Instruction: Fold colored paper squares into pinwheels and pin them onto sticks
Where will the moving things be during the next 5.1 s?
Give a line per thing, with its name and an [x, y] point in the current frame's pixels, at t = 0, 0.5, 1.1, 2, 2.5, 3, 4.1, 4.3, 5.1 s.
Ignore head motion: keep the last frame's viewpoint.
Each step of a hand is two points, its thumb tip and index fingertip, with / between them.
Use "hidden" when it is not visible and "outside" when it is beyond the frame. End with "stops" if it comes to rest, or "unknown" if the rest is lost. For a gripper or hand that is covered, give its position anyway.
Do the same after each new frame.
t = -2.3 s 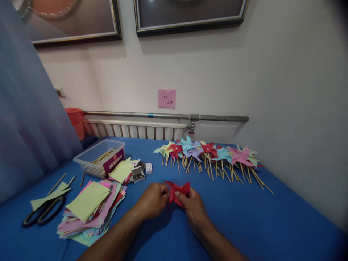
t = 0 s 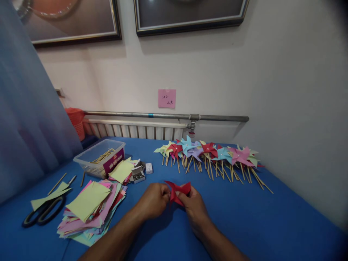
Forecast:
red paper pinwheel on a stick: [177, 192] [177, 192] [177, 192] [171, 175] [174, 173] [172, 174] [178, 171] [176, 172] [163, 163]
left hand: [165, 196]/[167, 202] [165, 196]/[167, 201] [166, 196]/[167, 201] [173, 182]/[168, 187] [164, 177]/[162, 179] [162, 176]/[159, 180] [174, 185]/[170, 192] [177, 188]/[173, 193] [170, 179]/[165, 186]
right hand: [176, 191]/[179, 190] [176, 191]/[179, 190] [176, 191]/[178, 187] [166, 199]/[168, 204] [168, 198]/[173, 204] [167, 202]/[174, 210] [171, 193]/[174, 201] [170, 195]/[173, 203] [169, 202]/[170, 206]

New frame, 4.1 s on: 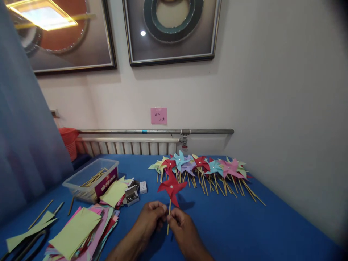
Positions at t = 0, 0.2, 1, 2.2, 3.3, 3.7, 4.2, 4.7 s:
red paper pinwheel on a stick: [172, 188] [169, 189] [156, 181] [168, 180] [166, 178] [175, 174] [220, 165] [222, 165]
left hand: [168, 205]/[165, 213] [170, 208]/[168, 213] [164, 199]/[159, 206] [166, 209]/[164, 215] [171, 208]/[166, 218] [168, 209]/[164, 218] [167, 213]/[166, 221] [166, 213]/[166, 222]
right hand: [166, 214]/[169, 223] [164, 216]/[168, 225] [164, 225]/[165, 229] [165, 218]/[169, 225] [168, 214]/[170, 222] [177, 211]/[177, 216] [222, 189]/[219, 194] [229, 190]/[228, 194]

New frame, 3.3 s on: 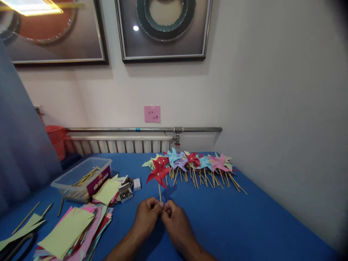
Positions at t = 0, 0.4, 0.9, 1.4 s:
red paper pinwheel on a stick: [159, 174] [167, 170] [209, 160] [211, 160]
left hand: [163, 202]/[159, 211] [161, 203]/[157, 212] [160, 207]/[159, 215] [159, 208]/[159, 215]
right hand: [161, 208]/[163, 215] [169, 204]/[170, 209] [211, 182]/[208, 186] [216, 183]/[215, 186]

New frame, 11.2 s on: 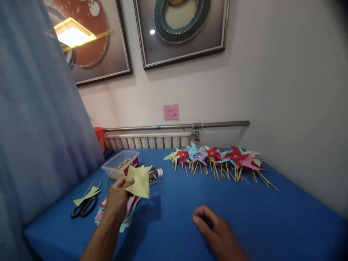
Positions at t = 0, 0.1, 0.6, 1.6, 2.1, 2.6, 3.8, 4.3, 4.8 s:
pale yellow paper square with diagonal cuts: [138, 181] [162, 183] [187, 187] [187, 190] [187, 191] [188, 191] [184, 195] stops
left hand: [135, 177]/[134, 179] [157, 177]/[156, 181] [183, 180]/[179, 185] [182, 178]/[182, 187] [182, 181]/[181, 189] [189, 187]/[188, 186] [184, 184]/[185, 189] [183, 183]/[185, 188] [180, 180]/[179, 185]
right hand: [191, 215]/[194, 223] [184, 186]/[180, 189] [189, 180]/[186, 181] [184, 185]/[183, 185] [184, 185]/[183, 186] [185, 186]/[184, 186] [187, 183]/[185, 188] [185, 184]/[181, 185] [185, 185]/[182, 187]

